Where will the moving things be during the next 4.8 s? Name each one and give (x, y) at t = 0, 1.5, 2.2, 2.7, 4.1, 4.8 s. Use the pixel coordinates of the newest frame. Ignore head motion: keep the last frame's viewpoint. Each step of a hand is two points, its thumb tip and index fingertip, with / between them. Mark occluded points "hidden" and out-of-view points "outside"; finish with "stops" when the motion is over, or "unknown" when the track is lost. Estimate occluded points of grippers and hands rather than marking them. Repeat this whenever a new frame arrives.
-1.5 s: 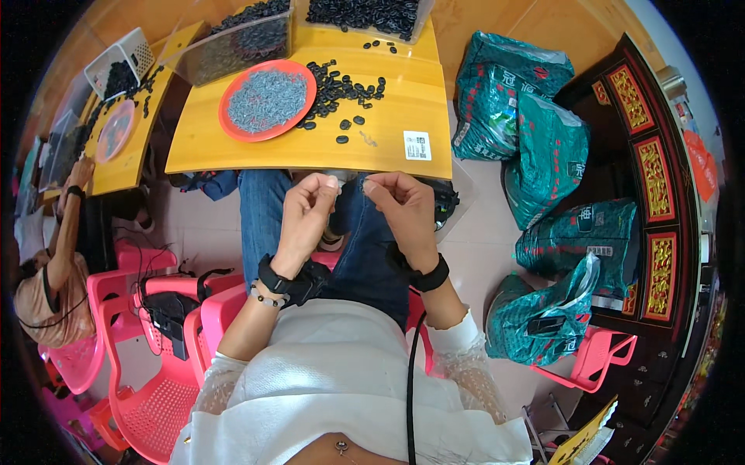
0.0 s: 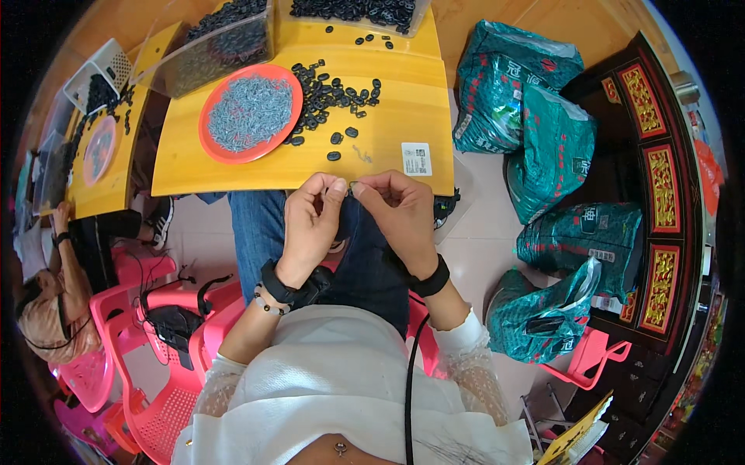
black oval cord-lock shell: hidden hidden hidden (338, 190) (342, 208) (340, 212)
small black cord-lock plunger: hidden (371, 194) (368, 190) (368, 189) (359, 204) (359, 212)
tiny metal spring: hidden hidden (356, 192) (357, 192) hidden (352, 211)
left hand: (343, 183)/(345, 195) (359, 191)/(356, 190) (340, 197)/(341, 184) (334, 197)/(338, 176) (345, 222)/(344, 196) (346, 225)/(340, 198)

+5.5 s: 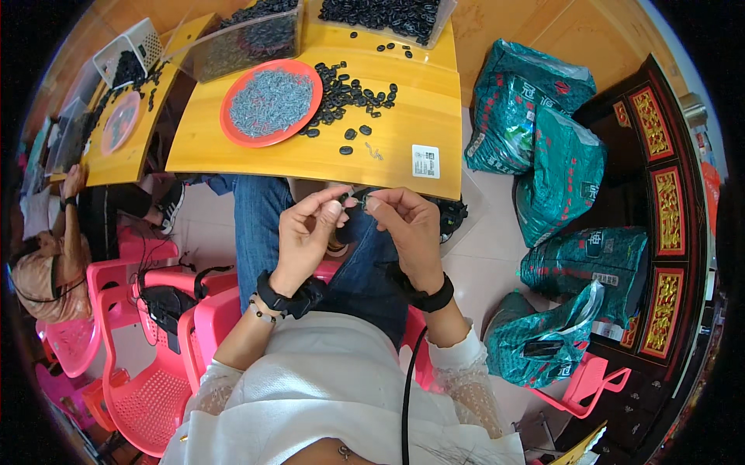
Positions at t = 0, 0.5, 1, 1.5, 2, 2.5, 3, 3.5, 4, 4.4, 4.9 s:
black oval cord-lock shell: (342, 199) (339, 197) (346, 203) (347, 206) (347, 206) (351, 213) (348, 213) (350, 218) (356, 224) stops
small black cord-lock plunger: (364, 203) (363, 203) (365, 207) (365, 206) (363, 205) (359, 213) (355, 214) (358, 218) hidden hidden hidden
left hand: (341, 207)/(346, 189) (325, 194)/(345, 193) (345, 217)/(346, 192) (349, 218)/(348, 193) (347, 218)/(348, 195) (350, 225)/(353, 199) (347, 224)/(350, 201) (348, 228)/(352, 206) (353, 233)/(360, 210) (345, 230)/(357, 211) (346, 231)/(356, 214)
right hand: (372, 205)/(370, 199) (373, 206)/(370, 200) (372, 208)/(371, 206) (372, 208)/(372, 204) (371, 209)/(370, 206) (365, 213)/(366, 211) (363, 216)/(360, 209) (367, 216)/(356, 203) (372, 220)/(349, 218) (373, 222)/(349, 224) (372, 223)/(355, 233)

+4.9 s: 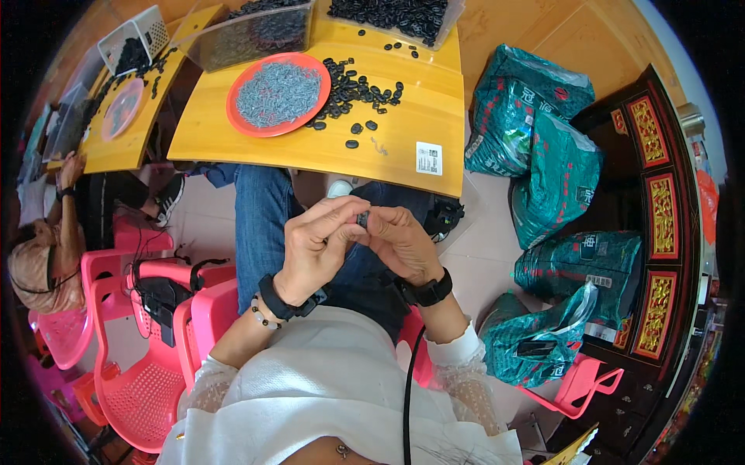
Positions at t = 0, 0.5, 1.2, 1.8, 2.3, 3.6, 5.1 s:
black oval cord-lock shell: (362, 220) (362, 201) (377, 159) hidden hidden hidden hidden
black oval cord-lock shell: (352, 144) (352, 144) (352, 144) (352, 144) (352, 144) (349, 145) (333, 157)
left hand: (352, 223)/(363, 205) (353, 211)/(360, 189) (367, 181)/(365, 152) (308, 147)/(316, 138) (321, 148)/(327, 140) (334, 146)/(344, 144) (326, 155)/(329, 154)
right hand: (379, 215)/(362, 224) (392, 194)/(365, 201) (383, 152)/(375, 145) outside (337, 26)/(326, 38) (353, 151)/(361, 142) (345, 155)/(349, 159)

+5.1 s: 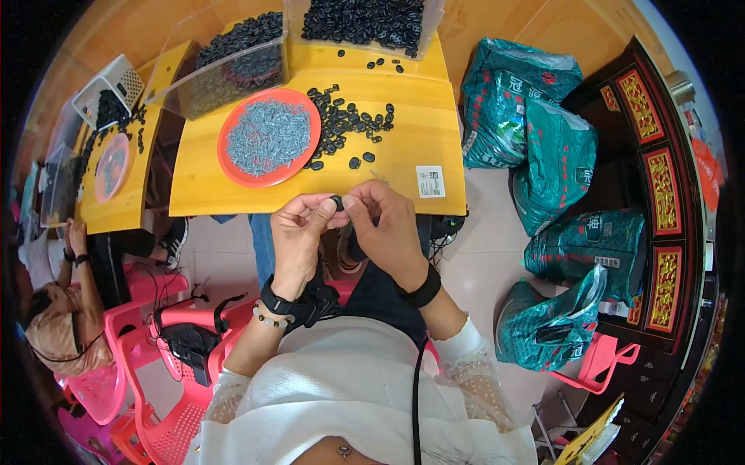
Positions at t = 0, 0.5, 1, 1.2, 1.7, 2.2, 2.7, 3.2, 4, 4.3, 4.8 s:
black oval cord-lock shell: (336, 202) (338, 207) (340, 210) (341, 210) (345, 213) (348, 212) hidden hidden (337, 179) stops
small black cord-lock plunger: hidden hidden hidden hidden hidden hidden (400, 193) hidden hidden (392, 216) (403, 212)
left hand: (330, 202)/(333, 199) (333, 206)/(337, 201) (335, 209)/(338, 202) (337, 211)/(339, 203) (339, 213)/(341, 206) (342, 212)/(346, 207) (345, 188)/(341, 191) (337, 177)/(333, 172) (382, 218)/(386, 218) (383, 215)/(385, 214) (398, 212)/(399, 211)
right hand: (348, 200)/(353, 202) (354, 199)/(353, 205) (350, 209)/(355, 211) (355, 208)/(361, 209) (360, 208)/(360, 211) (361, 209)/(362, 207) (402, 197)/(400, 196) (403, 214)/(392, 209) (396, 222)/(394, 200) (398, 222)/(398, 221) (407, 215)/(404, 217)

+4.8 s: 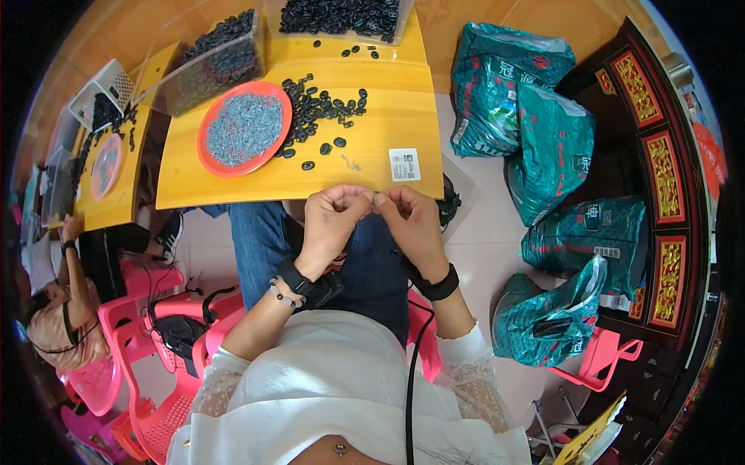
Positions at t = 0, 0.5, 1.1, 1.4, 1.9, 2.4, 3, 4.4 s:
small black cord-lock plunger: (375, 196) (386, 187) (384, 188) (383, 189) (385, 193) (380, 183) (360, 160) (365, 158)
left hand: (368, 196)/(371, 195) (343, 169)/(343, 160) (340, 169)/(339, 161) (341, 169)/(337, 162) (344, 165)/(343, 161) (333, 161)/(335, 156) (337, 151)/(334, 155) (354, 161)/(352, 160)
right hand: (379, 199)/(377, 202) (391, 190)/(389, 194) (387, 192)/(386, 194) (386, 193)/(385, 195) (395, 191)/(392, 193) (388, 185)/(387, 187) (363, 161)/(363, 166) (368, 159)/(364, 165)

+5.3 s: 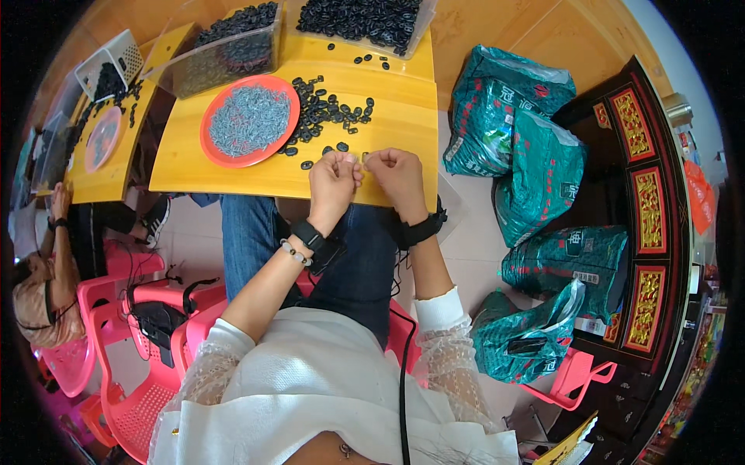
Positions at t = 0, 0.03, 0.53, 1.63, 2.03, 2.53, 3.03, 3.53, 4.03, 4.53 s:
left hand: (352, 155)/(357, 162) (351, 155)/(356, 162) (350, 157)/(355, 161) (360, 184)/(360, 177) (352, 180)/(352, 180) (328, 176)/(332, 193) (332, 184)/(339, 198) (336, 185)/(343, 201) (353, 199)/(355, 213) (339, 200)/(348, 207)
right hand: (370, 158)/(371, 165) (371, 158)/(373, 165) (383, 160)/(384, 162) (374, 180)/(369, 179) (365, 183)/(364, 183) (382, 179)/(384, 184) (385, 179)/(387, 183) (387, 177)/(391, 182) (358, 203)/(358, 198) (356, 202)/(356, 203)

